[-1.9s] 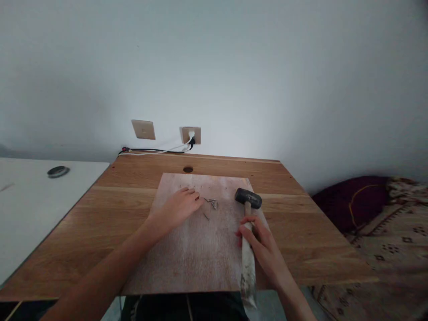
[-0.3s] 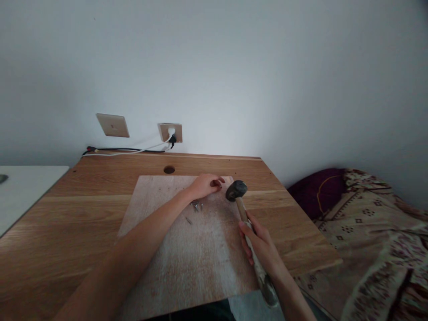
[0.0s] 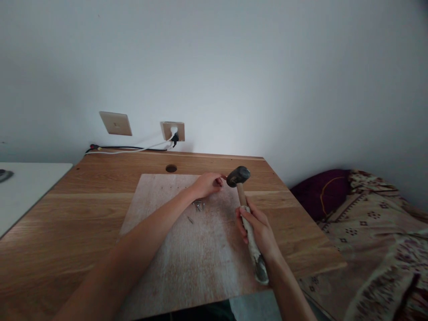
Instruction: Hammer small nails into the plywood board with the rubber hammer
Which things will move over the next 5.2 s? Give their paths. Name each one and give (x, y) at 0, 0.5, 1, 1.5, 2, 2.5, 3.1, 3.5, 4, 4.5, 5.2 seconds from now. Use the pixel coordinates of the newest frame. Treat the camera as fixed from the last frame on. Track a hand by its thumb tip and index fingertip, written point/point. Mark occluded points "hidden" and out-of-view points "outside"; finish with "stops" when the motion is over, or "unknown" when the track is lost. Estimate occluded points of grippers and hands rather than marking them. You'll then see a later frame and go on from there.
rubber hammer with wooden handle: (245, 212) (242, 213) (240, 215) (244, 216) (242, 215) (244, 215) (243, 216) (240, 216) (236, 197) (230, 206) (231, 207)
left hand: (222, 190)/(226, 182) (222, 191)/(228, 177) (221, 190)/(227, 178) (218, 188)/(222, 181) (198, 203)/(203, 197) (211, 185)/(218, 185) (210, 186)/(217, 188) (212, 188)/(216, 183) (210, 186)/(214, 178) (209, 187)/(214, 173) (207, 186)/(209, 177)
right hand: (238, 207)/(236, 205) (237, 212)/(234, 194) (234, 212)/(232, 196) (235, 211)/(236, 197) (234, 211)/(234, 198) (236, 210)/(233, 198) (235, 210)/(233, 198) (233, 211)/(230, 198) (229, 196)/(226, 184) (223, 203)/(219, 190) (224, 208)/(222, 191)

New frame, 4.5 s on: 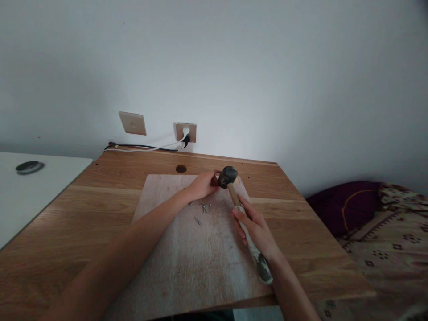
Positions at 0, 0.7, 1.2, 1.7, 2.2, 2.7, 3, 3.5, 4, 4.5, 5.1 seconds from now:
rubber hammer with wooden handle: (239, 211) (240, 212) (240, 212) (240, 212) (240, 213) (239, 212) (232, 210) stops
left hand: (218, 189)/(224, 175) (216, 188)/(219, 179) (212, 211)/(211, 207) (211, 196)/(216, 192) (209, 185)/(214, 185) (209, 190)/(215, 182) (210, 190)/(214, 182) (207, 189)/(213, 179) (203, 205)/(203, 204) (201, 189)/(204, 185) (201, 189)/(202, 188)
right hand: (232, 208)/(229, 193) (233, 212)/(232, 195) (233, 211)/(232, 195) (233, 210)/(232, 195) (232, 211)/(230, 196) (232, 209)/(228, 195) (224, 208)/(222, 190) (222, 213)/(220, 195) stops

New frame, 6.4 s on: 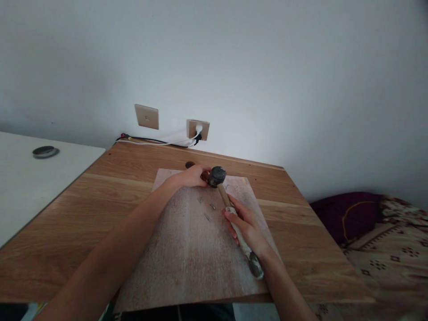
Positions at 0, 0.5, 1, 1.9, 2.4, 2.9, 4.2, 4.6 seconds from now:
rubber hammer with wooden handle: (230, 210) (232, 209) (233, 209) (232, 209) (231, 209) (225, 210) (228, 207) (240, 203)
left hand: (208, 187)/(216, 178) (200, 202)/(202, 192) (194, 192)/(197, 189) (194, 185)/(199, 187) (199, 184)/(206, 184) (202, 188)/(209, 179) (202, 190)/(207, 181) (209, 209)/(212, 210)
right hand: (223, 211)/(221, 194) (225, 209)/(223, 192) (226, 209)/(224, 192) (226, 209)/(224, 192) (225, 211)/(222, 192) (220, 213)/(218, 193) (223, 209)/(223, 188) (236, 202)/(234, 188)

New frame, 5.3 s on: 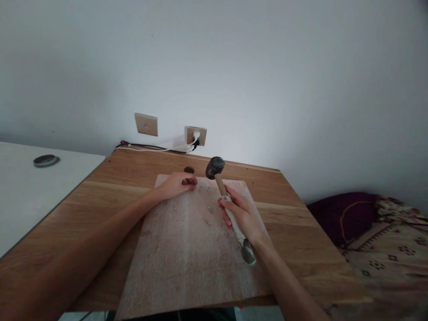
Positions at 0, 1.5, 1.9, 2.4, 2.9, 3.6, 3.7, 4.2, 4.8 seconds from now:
rubber hammer with wooden handle: (227, 200) (215, 208) (216, 209) (237, 196) (230, 196) (218, 201) (212, 205) (206, 210) (222, 199)
left hand: (195, 187)/(195, 186) (194, 189)/(197, 179) (194, 191)/(197, 176) (207, 212)/(212, 216) (186, 184)/(187, 188) (188, 189)/(189, 190) (188, 189)/(190, 185) (188, 191)/(193, 174) (191, 191)/(190, 183)
right hand: (220, 200)/(215, 187) (208, 212)/(204, 193) (209, 211)/(205, 193) (231, 195)/(230, 185) (225, 198)/(224, 182) (214, 204)/(209, 189) (208, 207)/(202, 191) (199, 215)/(196, 194) (216, 202)/(214, 187)

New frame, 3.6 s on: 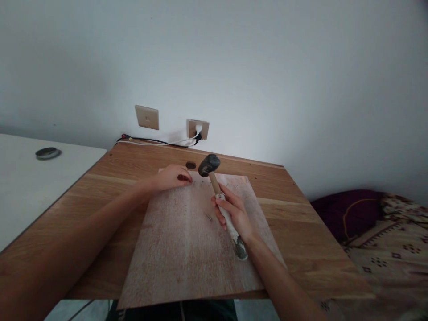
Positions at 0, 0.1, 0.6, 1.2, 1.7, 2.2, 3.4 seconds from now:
rubber hammer with wooden handle: (219, 196) (213, 200) (207, 205) (223, 194) (230, 192) (226, 193) (210, 203)
small metal nail: (189, 182) (186, 182) (182, 183) (180, 184) (179, 184) hidden hidden
left hand: (189, 184)/(190, 185) (189, 184)/(191, 180) (189, 185)/(194, 169) (191, 186)/(191, 178) (204, 207)/(209, 210) (174, 187)/(179, 189) (179, 184)/(181, 179)
right hand: (215, 199)/(210, 184) (209, 201)/(204, 185) (200, 210)/(197, 189) (217, 197)/(215, 182) (224, 192)/(223, 183) (221, 194)/(219, 184) (204, 204)/(199, 186)

